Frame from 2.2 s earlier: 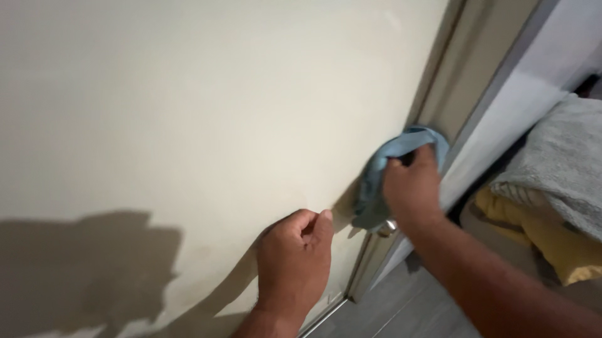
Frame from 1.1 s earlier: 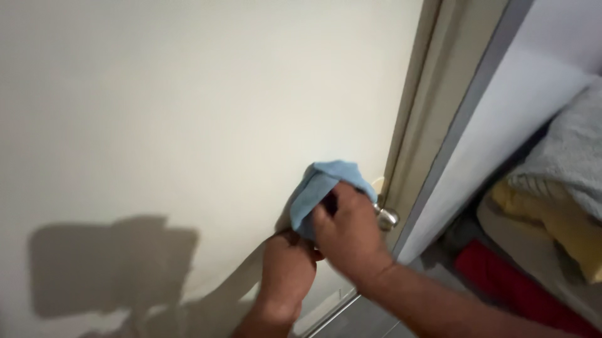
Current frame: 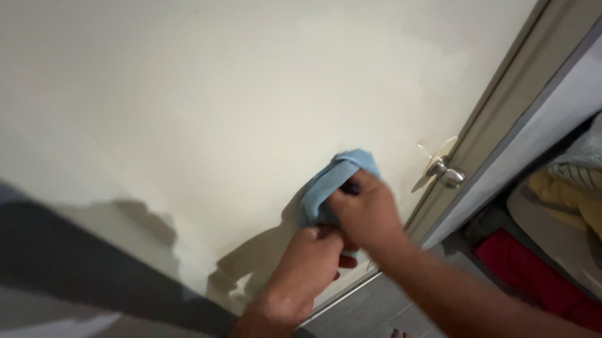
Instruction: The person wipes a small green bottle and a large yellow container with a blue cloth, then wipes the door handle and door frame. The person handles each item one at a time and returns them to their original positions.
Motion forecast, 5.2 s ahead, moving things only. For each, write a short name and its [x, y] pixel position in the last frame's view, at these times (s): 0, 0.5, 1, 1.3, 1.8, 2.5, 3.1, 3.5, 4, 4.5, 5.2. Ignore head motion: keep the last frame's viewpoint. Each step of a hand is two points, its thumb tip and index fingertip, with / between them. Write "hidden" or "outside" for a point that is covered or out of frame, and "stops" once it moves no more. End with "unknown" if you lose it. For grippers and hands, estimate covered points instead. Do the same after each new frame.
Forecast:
blue cloth: [331, 183] [313, 198] [211, 229] [194, 224] [168, 237] [153, 247] [185, 283] [207, 271] [204, 303] [152, 278] hidden
left hand: [343, 230]/[358, 241] [327, 228]/[343, 239] [216, 252]/[250, 263] [177, 253]/[217, 238] [77, 286]/[158, 260] [107, 255]/[134, 268] [154, 285]/[141, 281] [164, 293]/[153, 300] [160, 301]/[168, 280] [76, 313]/outside unknown
right hand: [331, 190]/[331, 181] [319, 210]/[311, 215] [219, 235]/[227, 254] [198, 240]/[191, 244] [188, 249]/[170, 239] [158, 223]/[156, 226] [184, 203]/[169, 207] [188, 198]/[185, 216] [184, 199]/[182, 221] [129, 247]/[137, 243] [245, 272]/[242, 260]

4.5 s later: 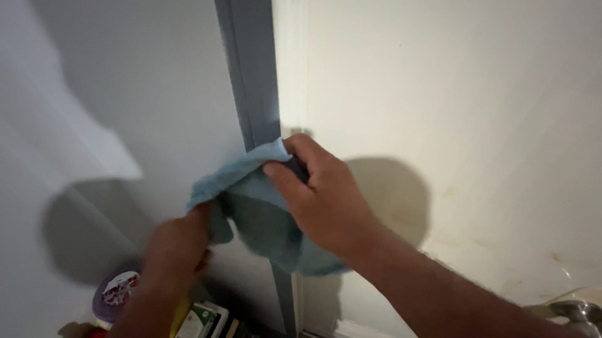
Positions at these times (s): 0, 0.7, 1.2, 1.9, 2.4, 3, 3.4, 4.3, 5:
right hand: [270, 168]/[273, 170] [313, 245]/[315, 236] [317, 298]/[321, 292] [274, 281]/[275, 267] [169, 231]/[166, 197] [134, 231]/[125, 203] [140, 224]/[145, 187] [120, 210]/[111, 174] [134, 224]/[123, 188]

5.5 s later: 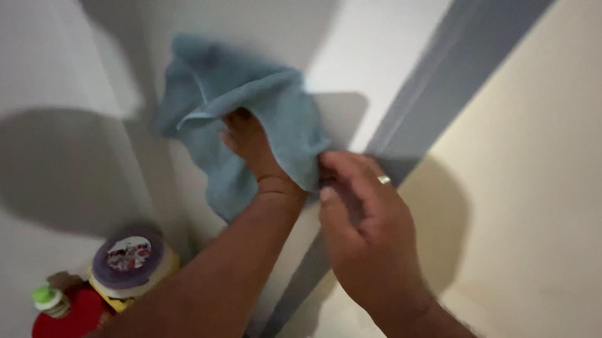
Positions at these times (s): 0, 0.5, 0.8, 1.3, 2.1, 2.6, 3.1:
blue cloth: hidden hidden [300, 159] [387, 227] [478, 232] [549, 233] outside
right hand: [328, 196]/[324, 163] [376, 174]/[375, 151] [358, 205]/[354, 208] [470, 208]/[452, 211] [599, 273]/outside [538, 285]/outside outside

